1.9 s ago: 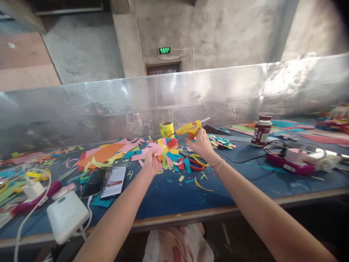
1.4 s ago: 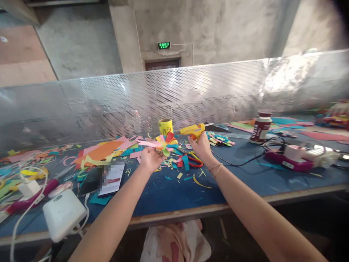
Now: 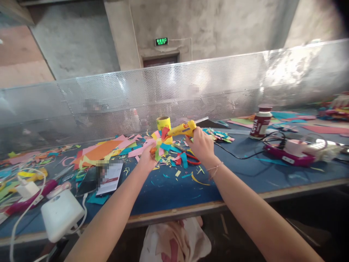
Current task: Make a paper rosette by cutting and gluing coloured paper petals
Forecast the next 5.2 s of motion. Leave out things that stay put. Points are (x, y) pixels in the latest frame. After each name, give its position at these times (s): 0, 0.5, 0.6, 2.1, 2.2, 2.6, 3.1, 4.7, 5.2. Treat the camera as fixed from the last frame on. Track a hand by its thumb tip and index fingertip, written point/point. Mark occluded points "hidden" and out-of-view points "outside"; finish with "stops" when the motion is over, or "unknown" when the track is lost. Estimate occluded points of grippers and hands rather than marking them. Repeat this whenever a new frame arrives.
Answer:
yellow hot glue gun: (184, 129) (182, 129) (182, 129) (193, 125) (193, 124) (191, 125) (191, 126) (248, 146) (248, 146)
paper rosette with pink tails: (159, 144) (159, 144) (159, 144) (172, 146) (173, 146) (173, 146) (174, 147) (150, 141) (148, 137)
right hand: (188, 135)/(190, 133) (188, 136)/(188, 135) (188, 136)/(188, 135) (179, 138)/(191, 130) stops

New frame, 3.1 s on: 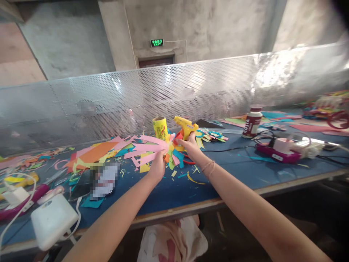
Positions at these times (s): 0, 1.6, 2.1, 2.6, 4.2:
yellow hot glue gun: (186, 126) (240, 145) stops
paper rosette with pink tails: (170, 147) (146, 142) (144, 138) (150, 141) (178, 119)
left hand: (165, 149)/(167, 150) (144, 141)/(145, 142) (145, 143)/(143, 148) (149, 144)/(150, 141) (145, 148)/(146, 147)

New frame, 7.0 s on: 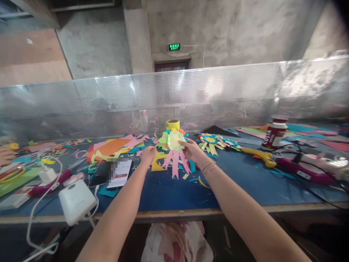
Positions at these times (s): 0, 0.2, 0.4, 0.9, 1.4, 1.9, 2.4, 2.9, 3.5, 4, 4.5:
paper rosette with pink tails: (175, 141) (174, 141) (173, 142) (169, 144) (181, 138) (180, 156) stops
left hand: (155, 150)/(156, 149) (155, 148)/(153, 144) (157, 143)/(159, 143) (164, 144)/(160, 141) (161, 148)/(164, 134) (167, 152)/(177, 140) (173, 158)/(182, 150) (174, 159)/(185, 147) (170, 157)/(182, 145) (170, 156)/(183, 146) (170, 157)/(182, 148)
right hand: (178, 142)/(179, 139) (177, 142)/(178, 140) (177, 143)/(178, 140) (171, 147)/(175, 143) (182, 140)/(185, 138) (185, 137)/(184, 135) (174, 146)/(172, 149) (184, 135)/(182, 137) (185, 138)/(184, 140) (180, 140)/(178, 140) (177, 142)/(177, 143)

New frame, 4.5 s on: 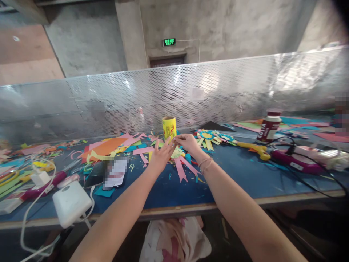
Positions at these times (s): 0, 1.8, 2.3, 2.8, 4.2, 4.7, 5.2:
paper rosette with pink tails: (177, 152) (174, 151) (172, 149) (166, 144) (158, 151) stops
left hand: (166, 154)/(178, 145) (165, 156)/(163, 152) (167, 152)/(163, 143) (162, 143)/(160, 142) (153, 150)/(151, 150) (154, 152)/(150, 147) (154, 152)/(151, 145)
right hand: (174, 139)/(173, 140) (185, 143)/(181, 143) (173, 147)/(178, 139) (171, 140)/(176, 133) (209, 126)/(205, 122) (198, 137)/(198, 126) (187, 148)/(185, 147)

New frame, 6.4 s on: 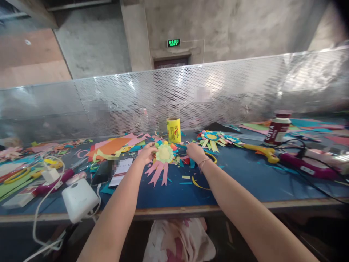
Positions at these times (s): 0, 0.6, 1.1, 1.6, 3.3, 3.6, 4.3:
red paper petal: hidden hidden hidden hidden (178, 160) (178, 161) (184, 139)
right hand: (190, 149)/(188, 150) (196, 148)/(193, 145) (183, 160)/(181, 155) (187, 164)/(182, 156) (189, 147)/(186, 145) (182, 167)/(188, 166) (187, 142)/(182, 139)

